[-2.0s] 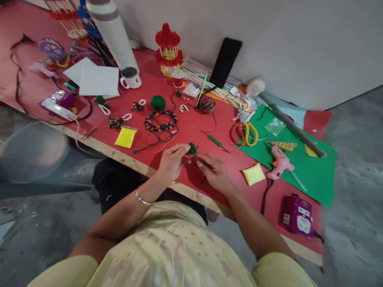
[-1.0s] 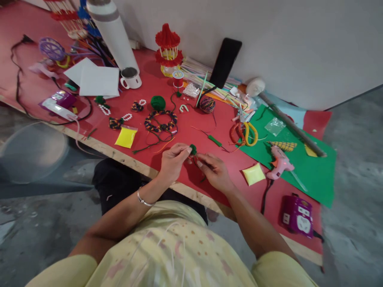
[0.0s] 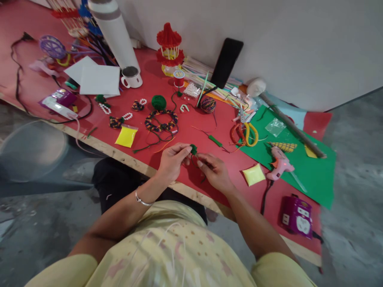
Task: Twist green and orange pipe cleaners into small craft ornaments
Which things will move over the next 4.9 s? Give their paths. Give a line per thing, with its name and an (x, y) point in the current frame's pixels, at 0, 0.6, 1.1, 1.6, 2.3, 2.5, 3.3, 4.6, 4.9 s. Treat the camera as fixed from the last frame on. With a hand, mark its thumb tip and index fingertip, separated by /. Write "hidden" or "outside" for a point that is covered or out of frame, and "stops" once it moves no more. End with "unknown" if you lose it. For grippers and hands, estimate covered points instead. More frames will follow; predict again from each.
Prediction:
small dark green yarn ornament: (194, 150) (194, 151) (192, 150) (196, 154) (182, 156) (178, 148) (185, 154) (185, 149) (183, 145)
thin silver needle: hidden hidden hidden hidden hidden (180, 141) (193, 127) (196, 122) (199, 117)
left hand: (192, 148)/(191, 148) (192, 150)/(192, 151) (191, 149)/(190, 149) (198, 153)/(194, 155) (189, 159)/(181, 153) (182, 154)/(177, 147) (188, 159)/(181, 154) (189, 156)/(184, 151) (187, 149)/(182, 148)
right hand: (199, 162)/(194, 158) (200, 161)/(195, 158) (199, 160)/(196, 158) (200, 161)/(197, 160) (182, 154)/(184, 156) (177, 144)/(180, 146) (193, 123)/(192, 131) (195, 122)/(192, 125) (196, 125)/(193, 122)

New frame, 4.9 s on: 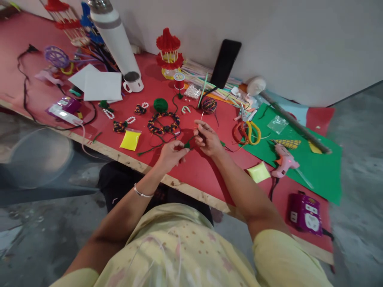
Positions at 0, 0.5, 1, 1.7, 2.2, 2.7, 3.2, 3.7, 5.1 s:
small dark green yarn ornament: (187, 146) (187, 148) (194, 146) (189, 141) (191, 137) (199, 134) (192, 134) (194, 141) (189, 133)
left hand: (191, 149)/(186, 149) (189, 152)/(183, 151) (188, 143)/(185, 143) (189, 135)/(185, 134) (190, 140)/(188, 134) (202, 142)/(191, 133) (192, 136)/(192, 135) (192, 141)/(193, 140) (188, 128)/(188, 134)
right hand: (199, 125)/(196, 123) (200, 123)/(199, 125) (199, 124)/(196, 127) (197, 123)/(194, 128) (196, 126)/(192, 130) (203, 121)/(200, 123) (203, 120)/(202, 121) (203, 119)/(201, 122) (193, 130)/(191, 132)

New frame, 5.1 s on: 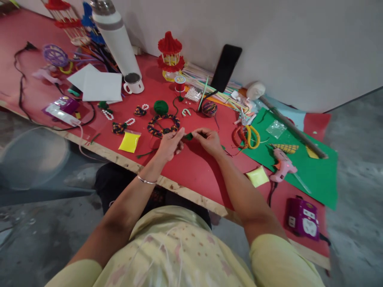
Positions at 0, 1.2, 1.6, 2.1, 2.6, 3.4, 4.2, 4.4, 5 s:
small dark green yarn ornament: (189, 136) (191, 137) (191, 135) (189, 137) (190, 136) (194, 129) stops
thin silver needle: hidden (201, 134) (202, 131) (210, 133) (210, 134) (213, 131) (208, 134) (205, 133) (205, 132)
left hand: (188, 132)/(188, 137) (193, 136)/(190, 142) (190, 135)/(188, 139) (191, 135)/(188, 140) (192, 137)/(191, 135) (194, 127)/(193, 128) (192, 129)/(193, 128) (190, 126)/(190, 128) (189, 126)/(187, 129)

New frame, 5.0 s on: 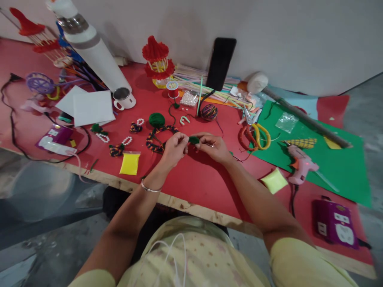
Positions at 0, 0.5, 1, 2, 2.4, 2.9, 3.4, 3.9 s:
left hand: (189, 138)/(187, 141) (192, 137)/(188, 141) (193, 142)/(191, 135) (196, 142)/(194, 141) (197, 143)/(194, 142) (197, 144)/(192, 144) (197, 143)/(195, 138) (191, 141)/(191, 141)
right hand: (195, 146)/(199, 150) (197, 143)/(196, 147) (201, 140)/(201, 146) (200, 140)/(200, 128) (202, 138)/(202, 128) (199, 139)/(199, 137) stops

